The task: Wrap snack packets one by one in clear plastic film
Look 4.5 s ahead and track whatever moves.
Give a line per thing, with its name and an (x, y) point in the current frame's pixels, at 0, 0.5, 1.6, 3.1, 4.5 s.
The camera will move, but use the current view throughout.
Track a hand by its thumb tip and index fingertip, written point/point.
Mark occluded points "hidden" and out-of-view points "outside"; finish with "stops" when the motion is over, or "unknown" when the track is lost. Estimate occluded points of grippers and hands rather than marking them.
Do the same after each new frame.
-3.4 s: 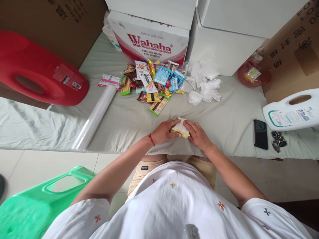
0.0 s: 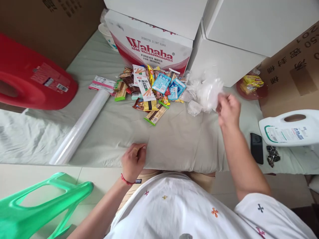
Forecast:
crumpled clear plastic film: (212, 94) (184, 139) (211, 140) (210, 143) (197, 108)
clear plastic film sheet: (194, 108) (194, 108) (194, 108) (192, 111) (167, 146)
left hand: (145, 147)/(148, 147) (172, 143)/(170, 143) (189, 106)/(185, 107) (193, 113)/(184, 114) (160, 147)/(157, 147)
right hand: (216, 93)/(215, 100) (192, 137)/(193, 140) (209, 143)/(210, 147) (215, 145)/(215, 147) (219, 110)/(218, 110)

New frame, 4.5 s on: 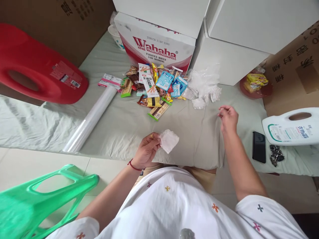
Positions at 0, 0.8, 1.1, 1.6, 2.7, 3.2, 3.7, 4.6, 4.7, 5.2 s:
clear plastic film sheet: (168, 141) (180, 143) (179, 141) (182, 142) (181, 140) (181, 144) (184, 138) (180, 145) (180, 138) (181, 140)
left hand: (162, 139)/(159, 140) (179, 147)/(174, 149) (178, 148)/(176, 152) (177, 143)/(176, 148) (177, 145)/(175, 147) (174, 148)/(172, 150) (169, 143)/(166, 145) (178, 141)/(171, 152) (169, 137)/(166, 149) (172, 140)/(168, 145)
right hand: (220, 108)/(220, 108) (186, 138)/(185, 136) (183, 142)/(182, 142) (187, 142)/(184, 142) (195, 139)/(193, 142) (191, 144)/(191, 145) (202, 141)/(202, 144) (186, 144)/(186, 145) (190, 142)/(189, 144) (188, 139)/(187, 142)

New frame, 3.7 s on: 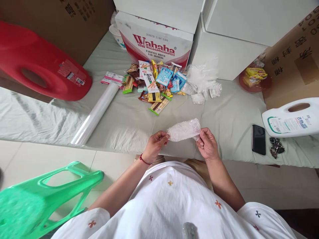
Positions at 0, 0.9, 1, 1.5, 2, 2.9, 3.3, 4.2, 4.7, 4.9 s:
clear plastic film sheet: (184, 130) (180, 137) (180, 130) (181, 132) (182, 132) (184, 128) (178, 127) (179, 126) (183, 129) (186, 130)
left hand: (170, 135)/(166, 137) (178, 132)/(171, 143) (170, 128)/(166, 141) (172, 131)/(169, 136) (177, 133)/(174, 137) (153, 118)/(147, 118) (180, 128)/(180, 137) (189, 134)/(185, 136) (180, 133)/(178, 134) (164, 135)/(162, 135)
right hand: (201, 132)/(201, 136) (186, 136)/(186, 137) (190, 134)/(189, 136) (187, 131)/(186, 134) (190, 130)/(190, 133) (209, 133)/(208, 133) (195, 148)/(188, 145) (197, 146)/(198, 136) (207, 128)/(206, 131) (212, 130)/(211, 134)

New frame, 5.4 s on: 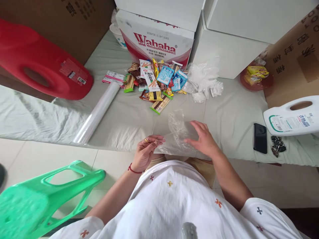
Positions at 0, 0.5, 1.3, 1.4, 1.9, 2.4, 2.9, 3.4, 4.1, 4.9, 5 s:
clear plastic film sheet: (178, 131) (169, 135) (175, 135) (174, 136) (180, 136) (182, 130) (184, 129) (178, 130) (175, 131) stops
green-edged wafer packet: (161, 104) (161, 104) (161, 104) (161, 104) (161, 104) (161, 104) (161, 104) (161, 104) (161, 103) (179, 126) (177, 126)
left hand: (158, 141)/(158, 142) (138, 141)/(137, 136) (148, 119)/(144, 114) (152, 117)/(149, 112) (185, 124)/(184, 124) (177, 105)/(175, 110) (173, 124)/(175, 119) (167, 127)/(169, 117) (170, 132)/(169, 117) (168, 131)/(166, 112) (168, 133)/(165, 112)
right hand: (187, 136)/(189, 124) (193, 121)/(192, 124) (202, 121)/(200, 122) (200, 121)/(198, 121) (203, 120)/(200, 118) (204, 120)/(202, 119) (205, 119)/(202, 119) (190, 114)/(184, 113) (169, 105)/(159, 98) (184, 130)/(177, 119) (183, 130)/(176, 119)

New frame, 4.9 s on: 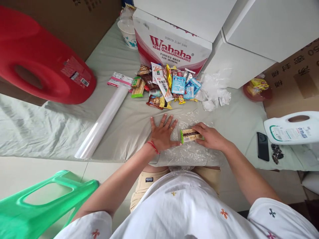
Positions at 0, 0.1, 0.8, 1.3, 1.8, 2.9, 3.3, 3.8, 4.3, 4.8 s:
green-edged wafer packet: (138, 88) (138, 88) (135, 86) (196, 112) (189, 134) (193, 134) (187, 135) stops
left hand: (181, 141)/(177, 120) (180, 143)/(176, 120) (178, 146)/(177, 121) (177, 145)/(177, 121) (175, 145)/(175, 120) (167, 139)/(177, 130) (167, 154)/(171, 127) (166, 151)/(169, 125) (178, 162)/(175, 132) (174, 149)/(171, 150)
right hand: (197, 140)/(190, 128) (196, 140)/(188, 128) (134, 92)/(135, 94) (204, 111)/(206, 114) (200, 133)/(200, 136) (193, 149)/(188, 145) (193, 139)/(186, 128) (197, 143)/(192, 133) (187, 156)/(182, 154) (211, 146)/(205, 143)

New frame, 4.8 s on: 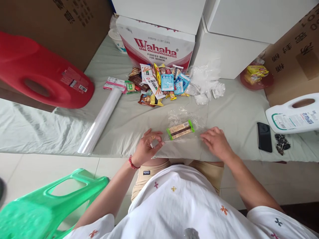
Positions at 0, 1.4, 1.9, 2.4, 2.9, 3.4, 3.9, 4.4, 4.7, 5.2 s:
clear plastic film sheet: (180, 131) (178, 126) (171, 129) (175, 128) (177, 127) (181, 124) (184, 124) (183, 124) (178, 125) (175, 124)
left hand: (163, 142)/(161, 143) (171, 136)/(168, 130) (151, 129)/(149, 126) (167, 140)/(162, 142) (155, 126)/(148, 121) (182, 136)/(185, 129) (179, 135)/(182, 126) (180, 134)/(181, 127) stops
right hand: (203, 138)/(198, 136) (190, 114)/(186, 114) (191, 114)/(188, 115) (192, 115)/(189, 115) (198, 113)/(199, 113) (198, 111)/(199, 111) (212, 127)/(210, 121) (205, 119)/(205, 118) (181, 112)/(178, 106) (179, 118)/(179, 120)

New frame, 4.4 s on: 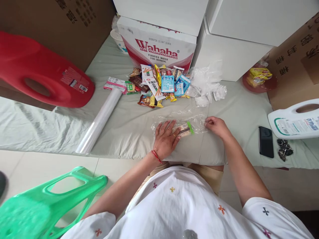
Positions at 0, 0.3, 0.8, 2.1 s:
clear plastic film sheet: (182, 125) (178, 126) (174, 125) (181, 132)
left hand: (179, 136)/(181, 128) (177, 134)/(181, 129) (176, 135)/(181, 129) (154, 138)/(160, 140)
right hand: (206, 121)/(206, 120) (181, 113)/(178, 107) (179, 120)/(178, 122) (184, 142)/(177, 137)

